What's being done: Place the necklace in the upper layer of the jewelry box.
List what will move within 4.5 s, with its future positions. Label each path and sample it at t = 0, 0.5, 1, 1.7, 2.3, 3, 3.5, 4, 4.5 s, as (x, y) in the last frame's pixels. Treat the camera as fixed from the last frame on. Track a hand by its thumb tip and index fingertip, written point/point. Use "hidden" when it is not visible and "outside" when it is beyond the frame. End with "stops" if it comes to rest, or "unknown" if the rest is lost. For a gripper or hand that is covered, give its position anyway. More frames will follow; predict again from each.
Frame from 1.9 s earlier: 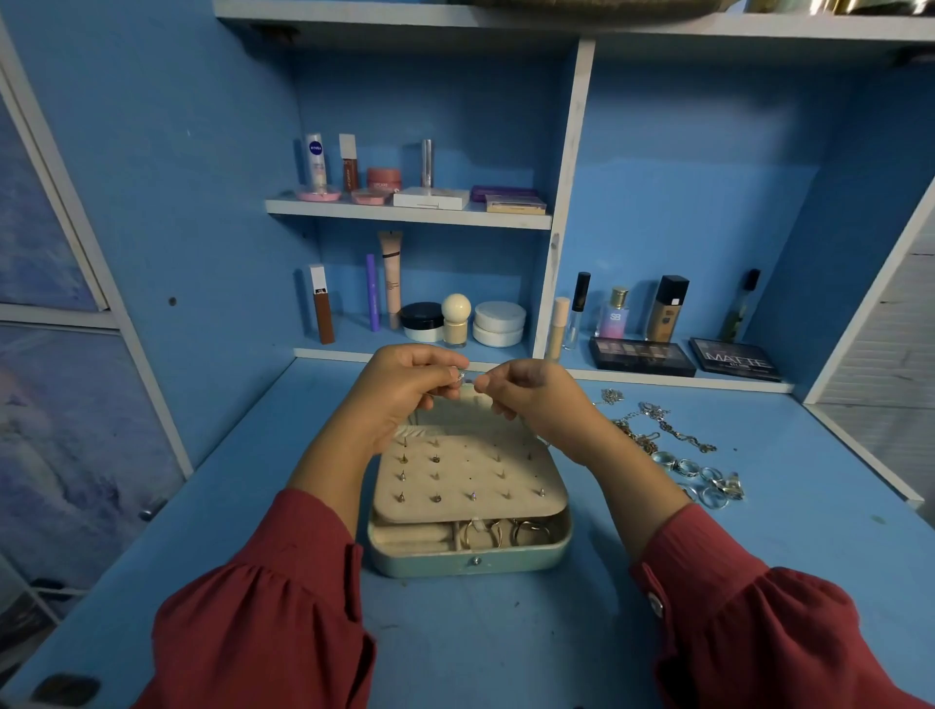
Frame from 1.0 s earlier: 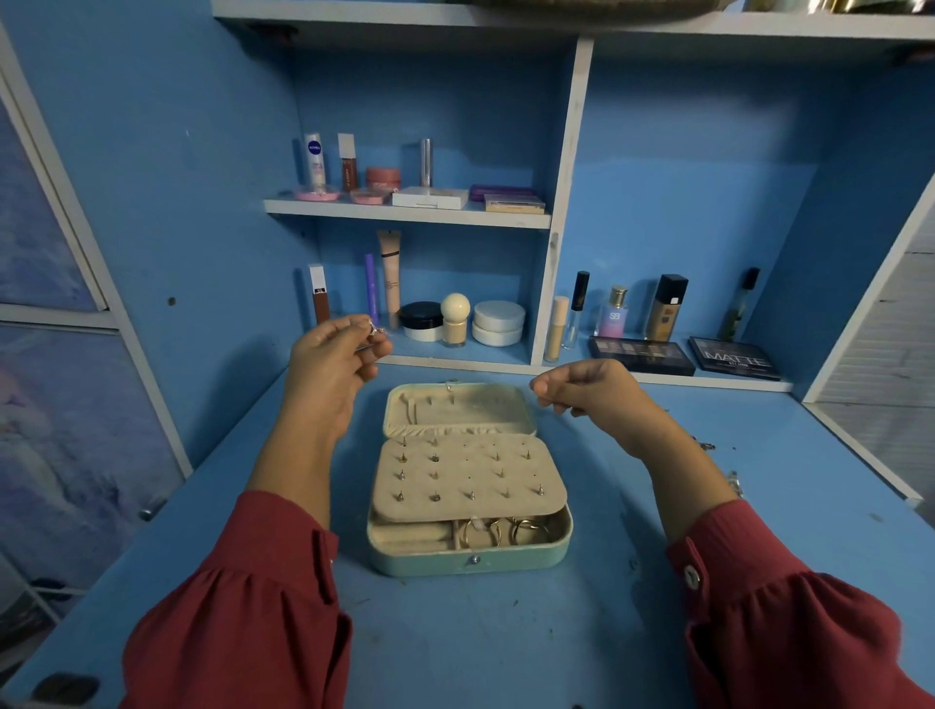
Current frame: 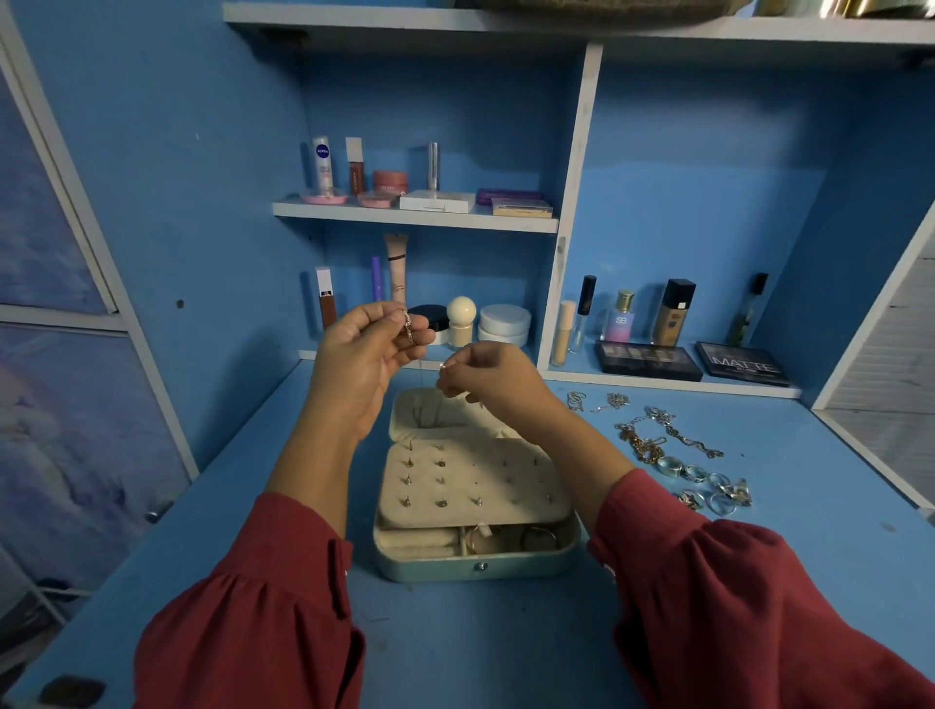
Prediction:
thin silver necklace with small pendant: (418, 348) (425, 348) (422, 355) (490, 386) (467, 391) (444, 395) (446, 392) (438, 407) (440, 407)
left hand: (399, 317)/(408, 311) (391, 317)/(399, 309) (327, 318)/(329, 311) (440, 397)/(451, 392) (433, 410)/(451, 412) (442, 374)/(442, 363) (444, 386)/(430, 371) (421, 391)/(437, 391) (420, 378)/(441, 380)
right hand: (445, 372)/(444, 377) (469, 367)/(462, 364) (513, 375)/(515, 385) (519, 295)/(514, 298) (477, 324)/(471, 329) (449, 347)/(445, 352) (442, 363)/(437, 366) (467, 389)/(448, 391) (465, 394)/(441, 392)

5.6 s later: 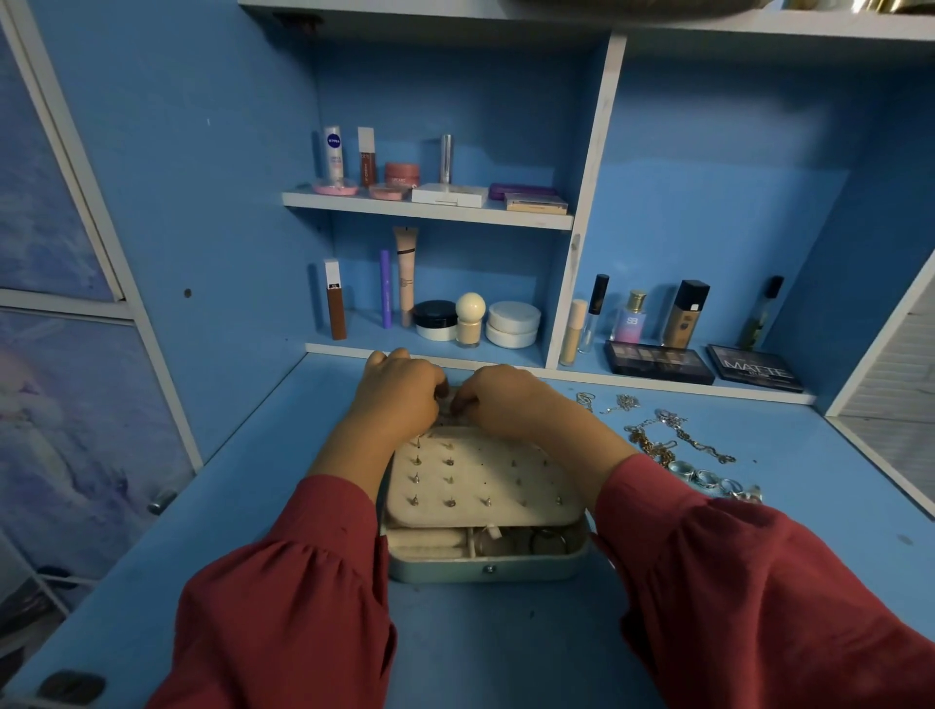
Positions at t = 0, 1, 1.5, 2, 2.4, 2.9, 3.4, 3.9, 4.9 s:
left hand: (430, 384)/(446, 378) (463, 428)/(458, 432) (433, 416)/(445, 395) (427, 393)/(436, 385) (426, 409)/(444, 404) (430, 408)/(449, 404) (436, 414)/(451, 418) (472, 399)/(488, 391) (491, 404)/(506, 400)
right hand: (461, 404)/(447, 409) (460, 417)/(459, 418) (438, 426)/(454, 433) (428, 413)/(440, 424) (448, 411)/(455, 425) (475, 408)/(453, 400) (473, 401)/(464, 406) (644, 407)/(630, 402) (609, 404)/(621, 406)

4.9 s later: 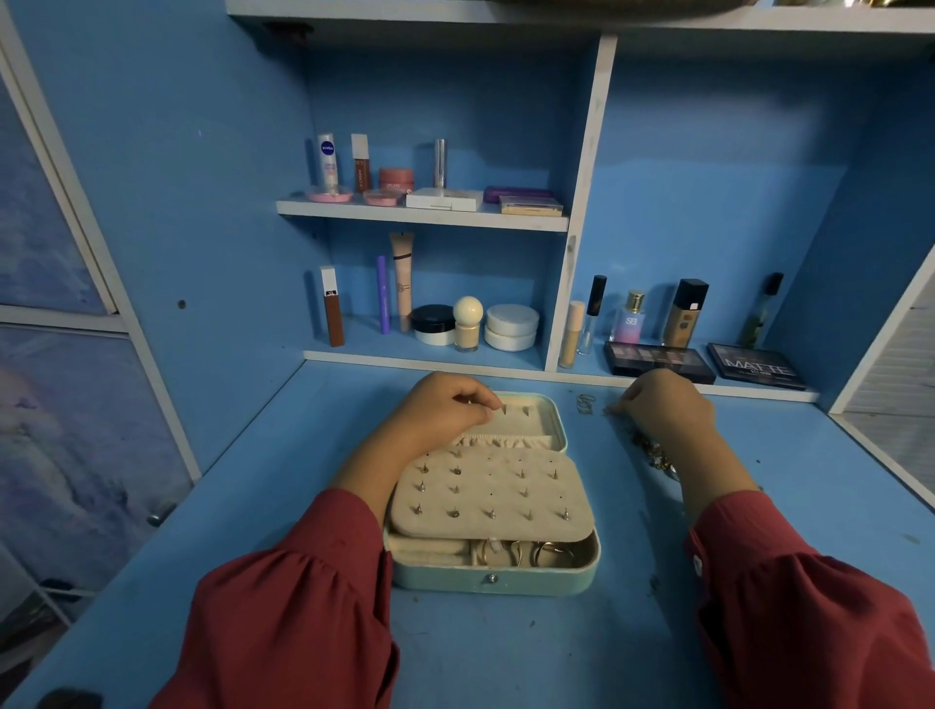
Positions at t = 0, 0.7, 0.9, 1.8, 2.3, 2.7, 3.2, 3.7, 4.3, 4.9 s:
thin silver chain necklace: (612, 409) (615, 411) (609, 414) (562, 391) (510, 352) (534, 337) (541, 336) (545, 371) (512, 397) (485, 402)
left hand: (489, 409)/(504, 404) (483, 392)/(496, 381) (485, 391)/(497, 380) (514, 388)/(521, 360) (518, 396)/(524, 385) (493, 400)/(498, 389) (480, 417)/(491, 411) (469, 427)/(491, 433) (479, 351)/(483, 345) (458, 390)/(482, 388)
right hand: (609, 405)/(622, 408) (620, 398)/(627, 405) (603, 411)/(624, 410) (554, 298)/(545, 311) (546, 253)/(535, 261) (594, 227)/(610, 207) (596, 233)/(609, 219) (564, 273)/(566, 254) (513, 333)/(500, 326) (512, 395)/(488, 396)

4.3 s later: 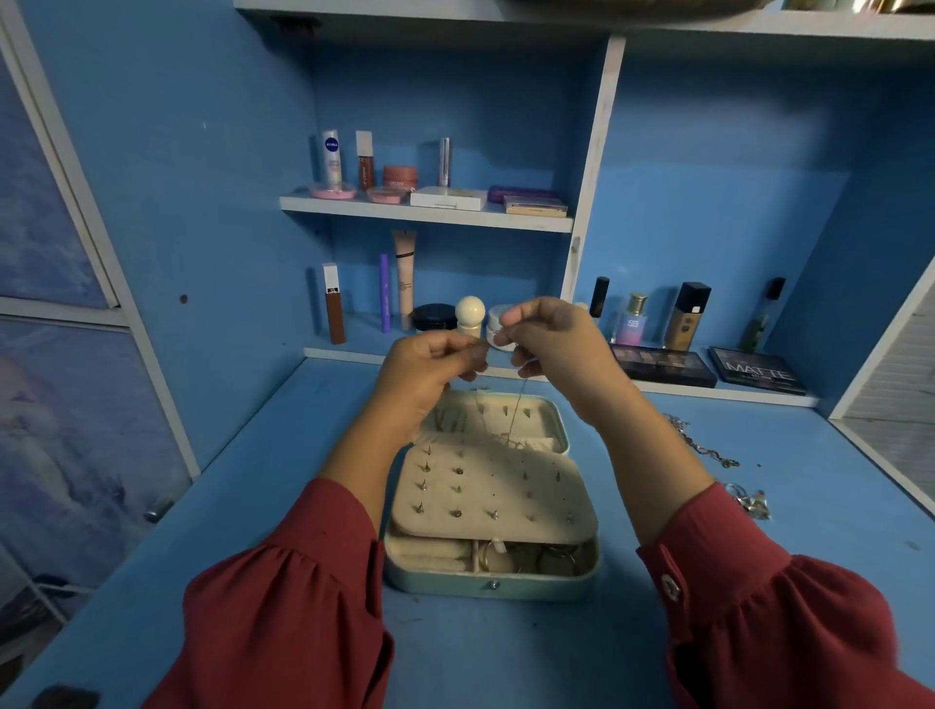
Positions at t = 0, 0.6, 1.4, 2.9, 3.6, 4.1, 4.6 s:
thin silver chain necklace: (516, 398) (487, 402) (492, 417) stops
left hand: (482, 351)/(486, 345) (460, 389)/(483, 388) (457, 399)/(473, 412) (481, 436)/(489, 430) (484, 437)/(488, 432) (478, 431)/(490, 433) (478, 431)/(489, 433)
right hand: (516, 333)/(504, 326) (514, 395)/(489, 396) (511, 409)/(504, 424) (504, 432)/(497, 430) (509, 441)/(495, 433) (483, 435)/(491, 446) (477, 434)/(490, 437)

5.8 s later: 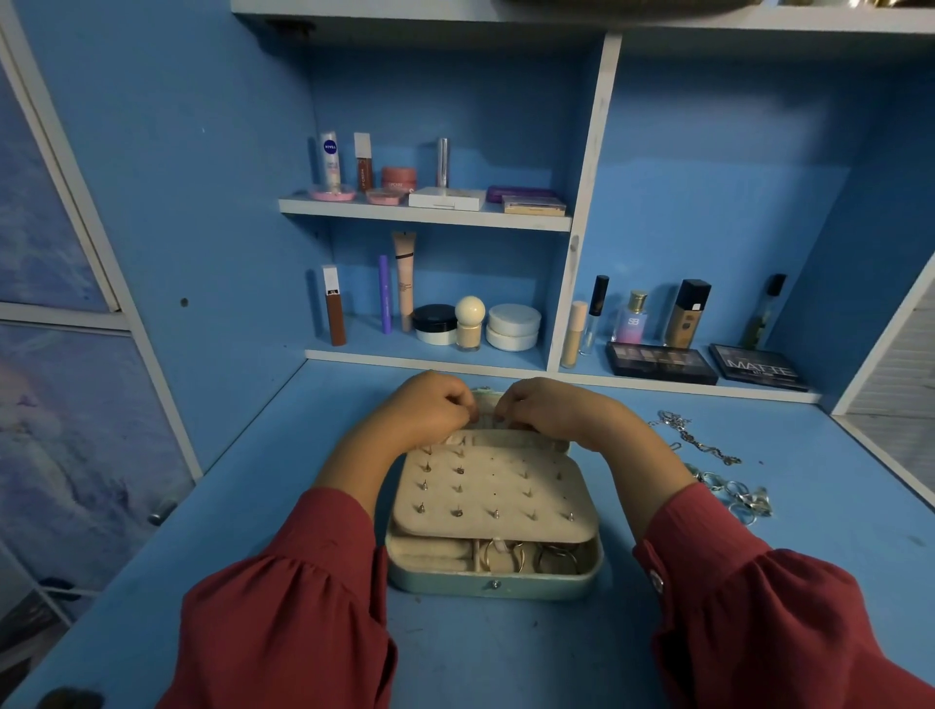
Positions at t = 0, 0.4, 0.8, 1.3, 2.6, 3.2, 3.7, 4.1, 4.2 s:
silver necklace with openwork pendant: (671, 420) (671, 420) (671, 420) (671, 420) (660, 420) (652, 420) (619, 343) (581, 332) (584, 332)
left hand: (461, 412)/(477, 417) (470, 414)/(470, 425) (474, 436)/(472, 431) (450, 420)/(448, 427) (506, 395)/(512, 392) (490, 391)/(502, 389) (498, 375)/(510, 370) (568, 363)/(573, 341) (573, 369)/(574, 349)
right hand: (500, 406)/(492, 422) (492, 413)/(495, 432) (491, 419)/(480, 425) (489, 420)/(483, 425) (657, 395)/(655, 398) (669, 403)/(668, 407) (641, 292)/(629, 304) (603, 264)/(593, 276) (607, 258)/(597, 269)

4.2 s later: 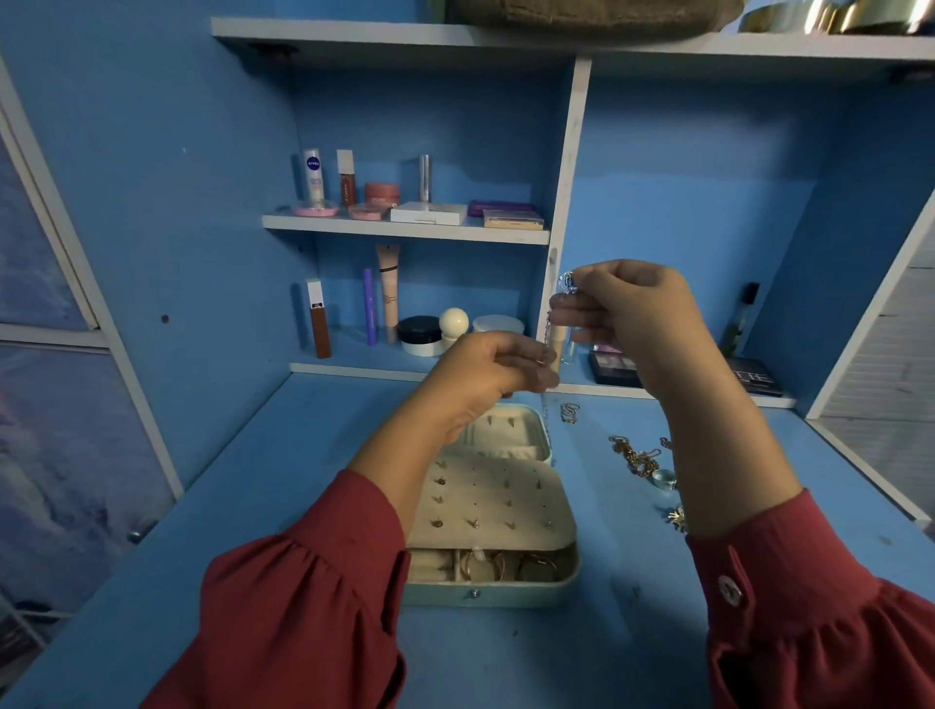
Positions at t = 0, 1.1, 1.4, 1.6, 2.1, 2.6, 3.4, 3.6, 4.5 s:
silver necklace with openwork pendant: (557, 344) (505, 395) (483, 416) (482, 416) (475, 410) (479, 409) (489, 423) (490, 426) (498, 424)
left hand: (551, 379)/(552, 360) (457, 354)/(466, 355) (461, 354)/(467, 355) (462, 355)/(469, 357) (470, 362)/(478, 365) (476, 379)/(486, 371) (474, 397)/(480, 391) (475, 399)/(493, 402) (471, 406)/(482, 406)
right hand: (580, 271)/(571, 282) (555, 366)/(548, 377) (503, 419)/(492, 429) (502, 422)/(494, 425) (511, 430)/(487, 448) (482, 394)/(485, 373) (508, 395)/(497, 400) (515, 405)/(506, 411) (511, 420)/(510, 432)

